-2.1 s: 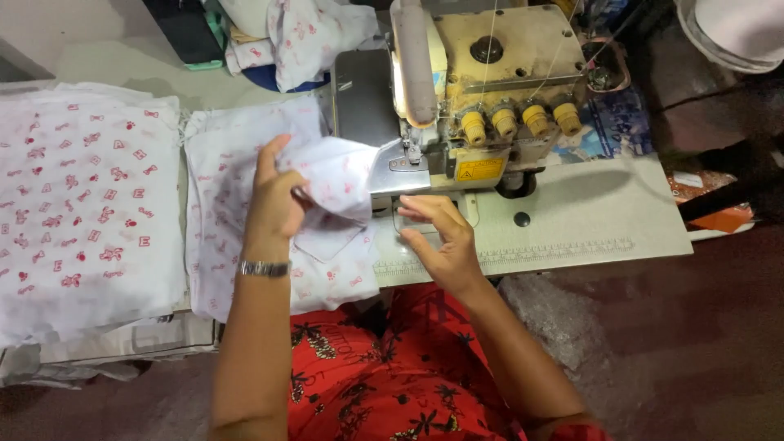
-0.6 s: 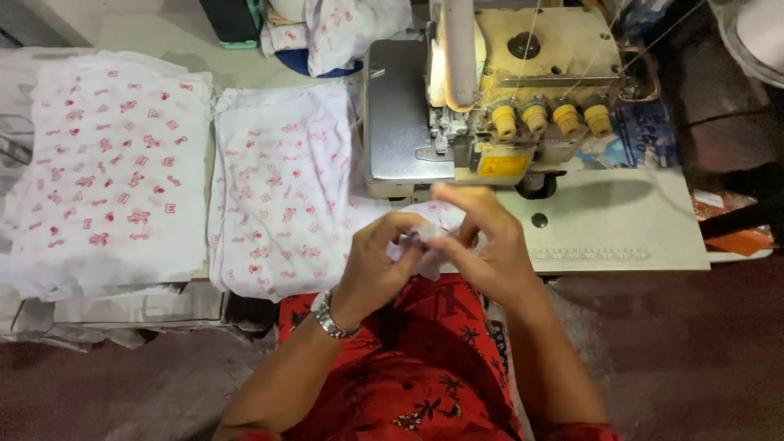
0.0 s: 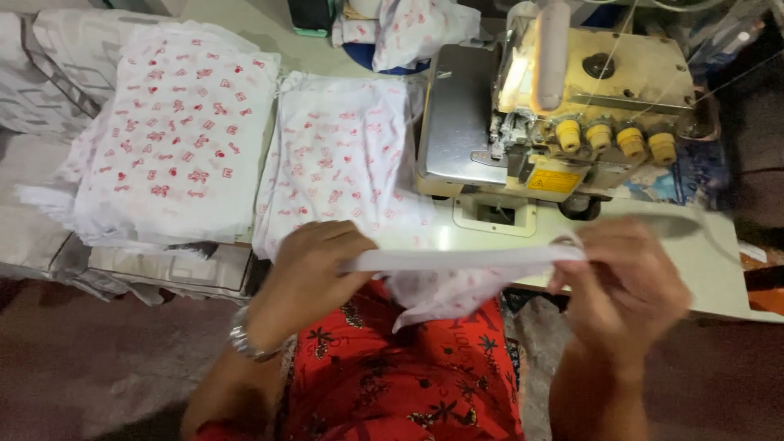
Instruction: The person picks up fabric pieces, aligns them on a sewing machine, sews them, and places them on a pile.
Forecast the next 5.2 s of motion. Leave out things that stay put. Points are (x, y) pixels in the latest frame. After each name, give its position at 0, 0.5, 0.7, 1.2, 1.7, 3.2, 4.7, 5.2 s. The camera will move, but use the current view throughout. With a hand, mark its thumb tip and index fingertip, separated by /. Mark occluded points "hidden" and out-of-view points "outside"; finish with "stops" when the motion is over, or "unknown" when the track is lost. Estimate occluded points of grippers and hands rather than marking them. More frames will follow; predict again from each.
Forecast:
white fabric piece with red print: (453, 279) (326, 296) (305, 226) (334, 168) (326, 164) stops
white fabric piece with red print: (181, 132) (181, 132) (181, 132) (181, 132) (181, 132) (104, 116) (148, 125) (150, 134)
left hand: (376, 258)/(382, 260) (124, 252)/(125, 266) (165, 107)/(189, 115) (306, 172)/(310, 151) (211, 230)/(217, 201) outside/(16, 115) (206, 212)/(202, 180) (204, 220)/(206, 224)
right hand: (564, 244)/(567, 249) (523, 245)/(544, 260) (400, 95)/(405, 92) (324, 188)/(311, 165) (277, 189)/(269, 183) (222, 219)/(191, 202) (232, 214)/(210, 196) (229, 198)/(208, 178)

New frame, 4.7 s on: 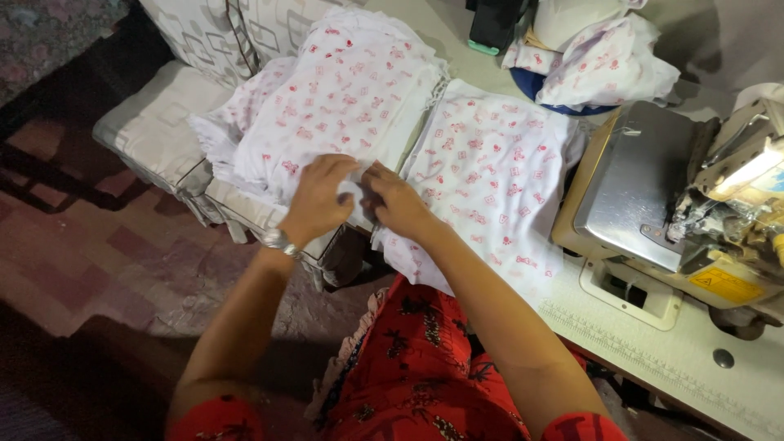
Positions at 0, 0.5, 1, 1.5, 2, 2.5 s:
left hand: (352, 196)/(362, 167) (350, 203)/(349, 207) (346, 212)/(348, 208) (339, 180)/(342, 175) (326, 149)/(319, 123) (327, 158)/(331, 127)
right hand: (371, 204)/(359, 182) (378, 191)/(367, 167) (376, 189)/(366, 169) (344, 180)/(344, 168) (343, 164)/(344, 165) (344, 151)/(346, 151)

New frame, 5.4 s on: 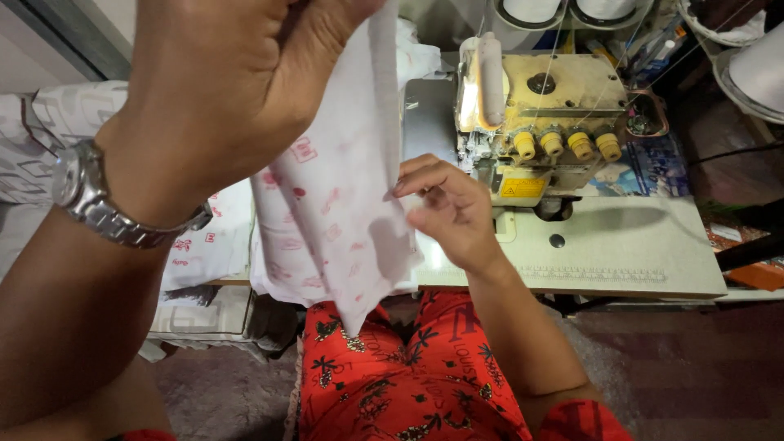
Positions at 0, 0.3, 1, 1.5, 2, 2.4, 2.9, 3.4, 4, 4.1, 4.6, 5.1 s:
white fabric piece with red print: (337, 184) (334, 178) (327, 163) (335, 175) (393, 246) (420, 227) (419, 227) (422, 231) (425, 238) (425, 238) (425, 223) (427, 226)
right hand: (406, 213)/(401, 196) (385, 223)/(412, 206) (418, 209)/(435, 191) (480, 193)/(483, 184) (447, 335)/(438, 321) (466, 244)/(483, 229) (456, 227)/(464, 227) (465, 228)/(475, 225) (455, 252)/(466, 248) (455, 253)/(466, 250) (467, 250)/(478, 249) (473, 243)/(480, 240)

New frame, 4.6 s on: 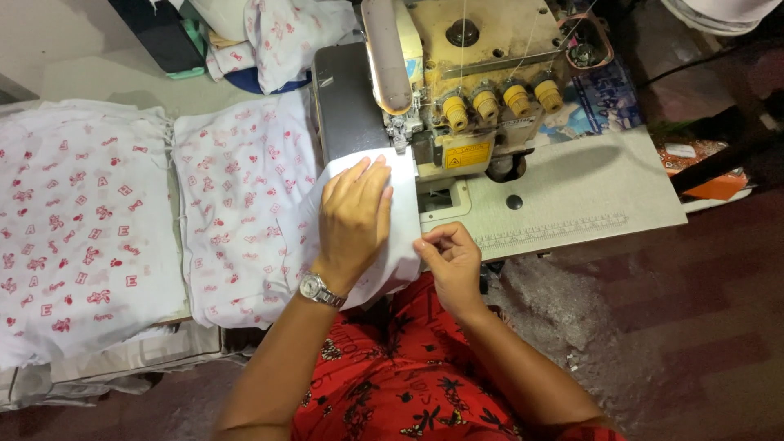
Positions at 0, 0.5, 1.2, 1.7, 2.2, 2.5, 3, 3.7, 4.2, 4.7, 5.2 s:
white fabric piece with red print: (361, 223) (366, 225) (363, 229) (361, 227) (359, 233) (358, 233) (354, 231) (349, 229) (351, 228) (355, 235) (364, 244)
left hand: (391, 186)/(389, 167) (390, 183)/(387, 162) (374, 291)/(385, 283) (395, 326)/(397, 317) (360, 305)/(360, 288) (344, 300)/(346, 289) (331, 300)/(324, 293) (315, 302)/(313, 288) (329, 313)/(322, 287) (330, 309)/(330, 307) (422, 364)/(415, 366)
right hand: (417, 240)/(427, 236) (421, 230)/(429, 224) (414, 304)/(400, 299) (412, 302)/(399, 296) (378, 305)/(374, 283) (359, 300)/(354, 280) (337, 305)/(331, 290) (318, 307)/(322, 307) (322, 297)/(325, 295) (367, 274)/(376, 266) (410, 257)/(428, 232)

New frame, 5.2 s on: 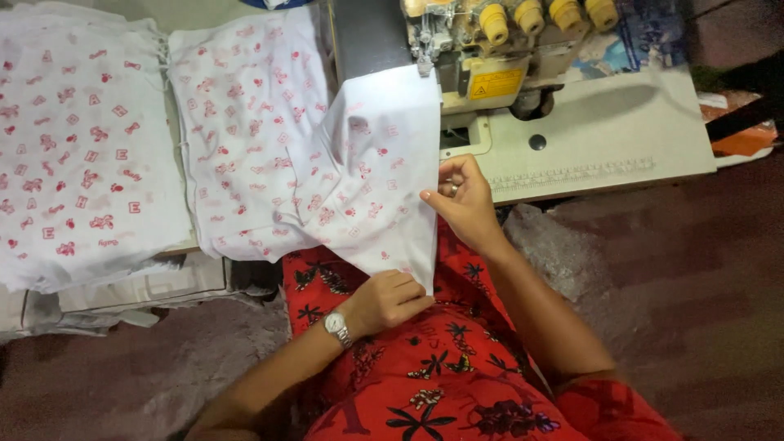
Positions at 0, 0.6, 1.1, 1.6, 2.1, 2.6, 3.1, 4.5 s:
white fabric piece with red print: (377, 178) (380, 174) (381, 172) (383, 171) (382, 172) (385, 172) (386, 167) (401, 149)
left hand: (432, 299)/(425, 301) (440, 302)/(432, 300) (442, 302)/(434, 298) (442, 296)/(431, 298) (439, 298)/(429, 298) (418, 307)/(421, 306) (371, 245)/(372, 248) (396, 106)/(392, 108)
right hand: (424, 193)/(445, 168) (431, 230)/(438, 218) (434, 231)/(439, 217) (438, 218)/(442, 212) (442, 215)/(450, 206) (441, 218)/(438, 216) (430, 224)/(428, 219) (435, 217)/(438, 215)

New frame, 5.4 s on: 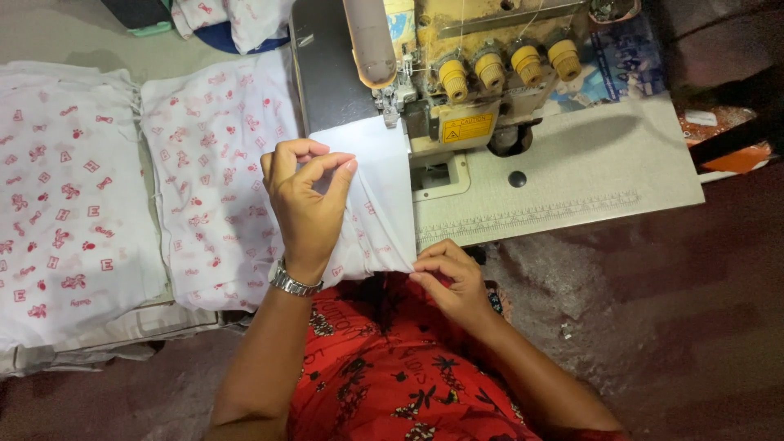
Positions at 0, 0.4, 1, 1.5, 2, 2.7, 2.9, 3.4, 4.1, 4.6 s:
white fabric piece with red print: (365, 198) (365, 201) (361, 186) (363, 170) (355, 148) (340, 112) (340, 106) (334, 97) (326, 104) (312, 126)
left hand: (352, 160)/(349, 162) (351, 161)/(349, 162) (348, 143)/(343, 142) (348, 135)/(341, 129) (344, 142)/(337, 119) (343, 117)/(326, 87) (341, 107)/(323, 80) (332, 89)/(308, 63) (317, 72)/(294, 60) (278, 93)/(256, 74)
right hand: (411, 274)/(412, 268) (413, 279)/(412, 273) (408, 261)/(408, 255) (401, 237)/(402, 231) (402, 211)/(403, 205) (399, 171)/(398, 165) (395, 162)/(395, 156) (395, 151)/(391, 130) (399, 221)/(398, 202) (387, 222)/(382, 205)

